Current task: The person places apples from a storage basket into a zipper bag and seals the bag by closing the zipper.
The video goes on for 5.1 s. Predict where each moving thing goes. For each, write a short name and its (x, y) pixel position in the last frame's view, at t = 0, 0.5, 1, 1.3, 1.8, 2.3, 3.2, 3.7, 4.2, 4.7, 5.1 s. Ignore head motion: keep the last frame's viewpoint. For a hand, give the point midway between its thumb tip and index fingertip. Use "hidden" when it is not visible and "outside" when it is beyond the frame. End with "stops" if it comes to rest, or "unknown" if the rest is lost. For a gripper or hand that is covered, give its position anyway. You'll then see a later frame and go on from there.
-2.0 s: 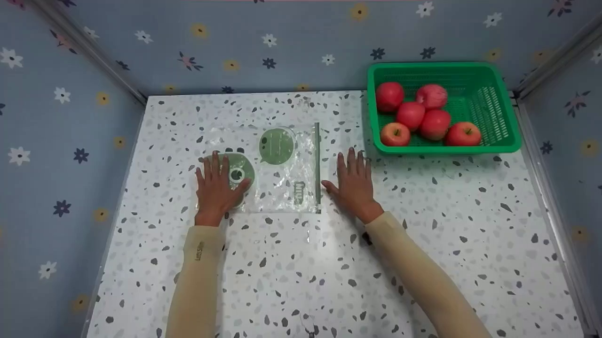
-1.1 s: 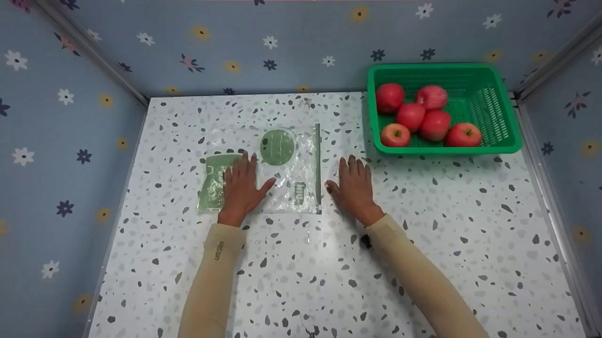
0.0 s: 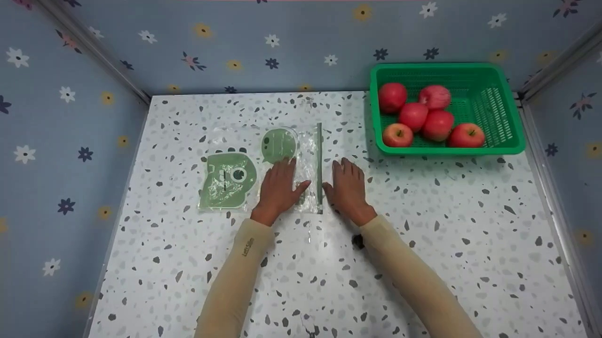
left hand: (294, 165) (304, 166) (307, 165) (306, 164) (305, 166) (305, 165) (305, 155) stops
right hand: (323, 169) (320, 169) (317, 171) (313, 172) (310, 174) (312, 167) (323, 162) (326, 161) (326, 161) (331, 155) (337, 150)

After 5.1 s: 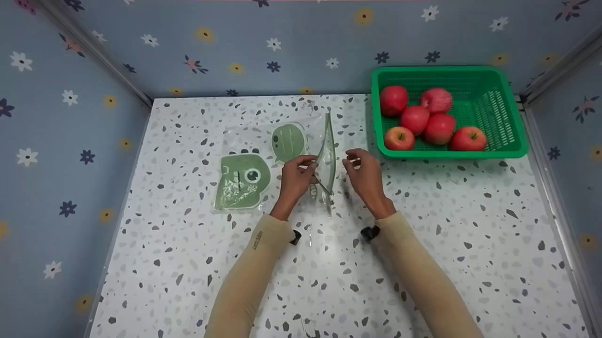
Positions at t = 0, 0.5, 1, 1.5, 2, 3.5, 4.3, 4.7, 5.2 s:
red apple with yellow top: (399, 139) (399, 139) (399, 139) (399, 139) (399, 139) (397, 139) (397, 139) (399, 134) (397, 127)
right hand: (338, 153) (355, 140) (372, 127) (387, 123) (391, 126) (396, 135) (396, 137) (395, 135) (390, 128)

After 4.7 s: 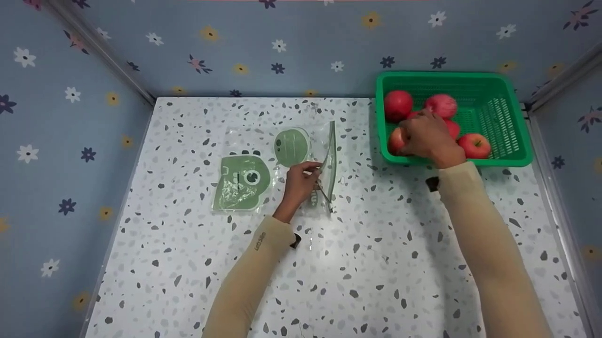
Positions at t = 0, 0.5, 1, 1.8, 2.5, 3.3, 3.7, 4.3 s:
red apple with yellow top: (403, 140) (401, 132) (392, 130) (363, 146) (350, 156) (344, 164) (339, 166) (334, 165)
right hand: (399, 140) (394, 134) (382, 131) (353, 142) (341, 150) (333, 158) (330, 161) (324, 159)

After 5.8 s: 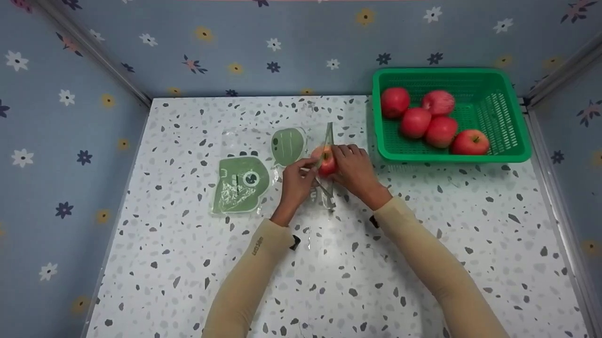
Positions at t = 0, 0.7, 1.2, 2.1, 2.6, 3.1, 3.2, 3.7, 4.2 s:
right hand: (323, 157) (324, 157) (320, 156) (375, 122) (402, 118) (418, 119) (421, 120) (432, 123) (450, 130)

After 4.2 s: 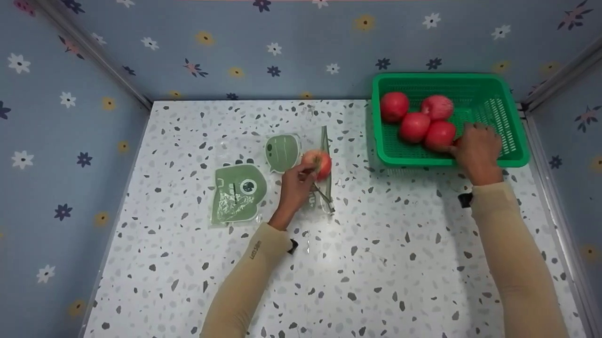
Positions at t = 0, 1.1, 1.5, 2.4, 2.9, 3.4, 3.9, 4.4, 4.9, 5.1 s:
red apple with yellow top: hidden (465, 147) (466, 147) (470, 138) (468, 133) (453, 128) (436, 129) (423, 129) (410, 131) (406, 131)
right hand: (449, 135) (459, 149) (462, 146) (461, 141) (458, 134) (444, 129) (428, 126) (413, 125) (402, 126) (397, 126)

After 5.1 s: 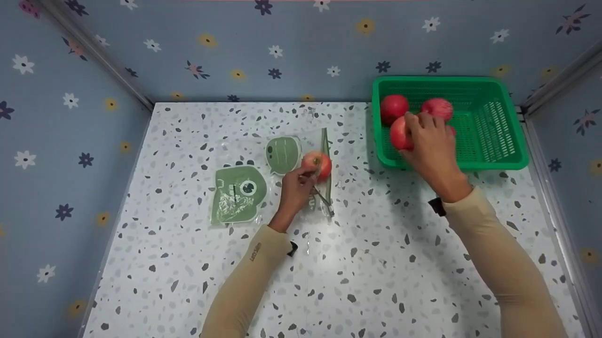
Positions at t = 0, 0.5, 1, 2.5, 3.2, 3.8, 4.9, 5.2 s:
red apple with yellow top: (405, 133) (389, 138) (369, 148) (344, 167) (339, 171) (336, 173) (331, 176) (330, 180)
right hand: (397, 129) (381, 133) (360, 146) (335, 161) (330, 165) (327, 168) (321, 173) (324, 173)

